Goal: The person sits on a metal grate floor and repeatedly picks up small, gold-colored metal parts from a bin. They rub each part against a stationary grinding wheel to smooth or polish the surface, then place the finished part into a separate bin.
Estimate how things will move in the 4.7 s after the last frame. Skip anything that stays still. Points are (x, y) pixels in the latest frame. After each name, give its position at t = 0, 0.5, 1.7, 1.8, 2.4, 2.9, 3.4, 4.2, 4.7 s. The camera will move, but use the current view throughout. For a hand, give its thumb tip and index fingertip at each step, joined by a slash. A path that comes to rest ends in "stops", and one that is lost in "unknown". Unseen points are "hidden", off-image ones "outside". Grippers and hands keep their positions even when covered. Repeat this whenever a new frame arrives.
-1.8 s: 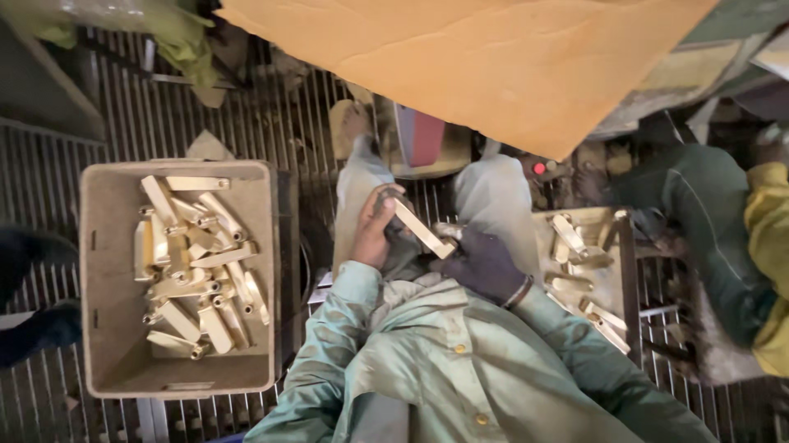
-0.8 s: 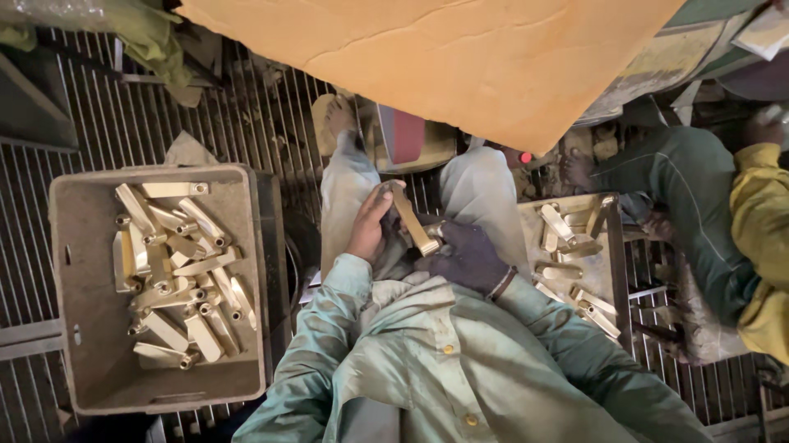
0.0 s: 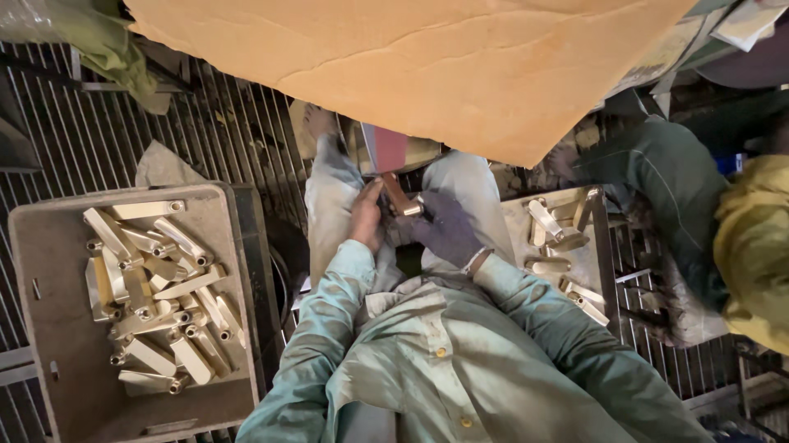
gold metal lever handle: (399, 194) (396, 186) (396, 197) (400, 213) (403, 226) (396, 195) (393, 184) stops
left hand: (378, 181)/(390, 175) (375, 170)/(385, 166) (375, 175)/(388, 167) (375, 188)/(386, 179) (378, 200)/(390, 185) (379, 181)/(389, 177) (374, 169)/(385, 162) (369, 159)/(386, 151) (368, 156)/(383, 150)
right hand: (405, 223)/(415, 212) (396, 204)/(405, 197) (402, 230)/(408, 218) (408, 256)/(411, 235) (412, 276)/(412, 238) (400, 223)/(416, 213) (390, 196)/(404, 193) (383, 182)/(391, 183) (384, 190)/(389, 183)

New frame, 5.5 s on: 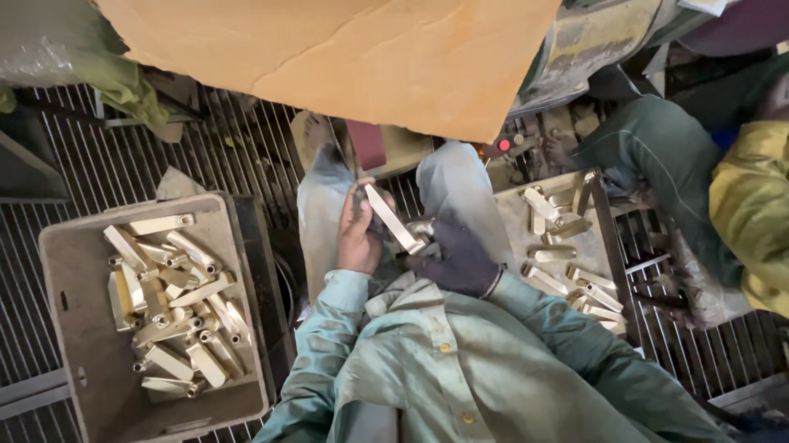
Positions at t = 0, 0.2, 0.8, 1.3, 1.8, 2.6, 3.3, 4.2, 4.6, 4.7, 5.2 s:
gold metal lever handle: (392, 219) (392, 219) (398, 218) (398, 217) (396, 223) (393, 224) (389, 225) (389, 201) (385, 193) (383, 190) (381, 181)
left hand: (365, 199)/(371, 180) (363, 201)/(370, 180) (375, 203)/(379, 183) (377, 206)/(374, 194) (374, 182)/(372, 173) (389, 181)/(402, 176) (357, 198)/(370, 187) (371, 187)/(383, 179) (372, 180)/(381, 174) (370, 179)/(380, 175) (369, 172)/(374, 163)
right hand: (412, 264)/(407, 232) (414, 263)/(407, 227) (409, 254)/(413, 215) (410, 251)/(406, 228) (418, 241)/(400, 219) (410, 246)/(405, 252) (420, 236)/(403, 240) (409, 208)/(388, 209) (403, 200)/(384, 196) (400, 193)/(381, 191) (390, 176)/(377, 177)

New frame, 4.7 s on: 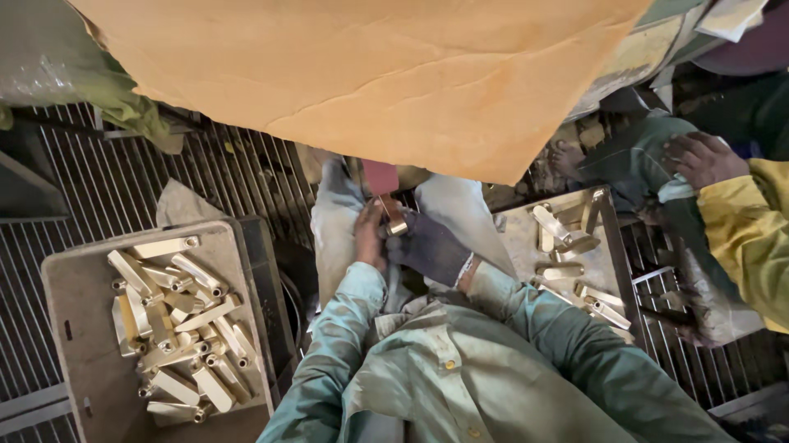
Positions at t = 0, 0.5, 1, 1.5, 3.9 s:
left hand: (378, 200)/(388, 195) (377, 192)/(382, 182) (367, 181)/(380, 188) (367, 171)/(384, 178) unknown
right hand: (411, 220)/(391, 217) (400, 201)/(387, 201) (385, 223)/(388, 222) (366, 180)/(361, 180) (417, 260)/(401, 247)

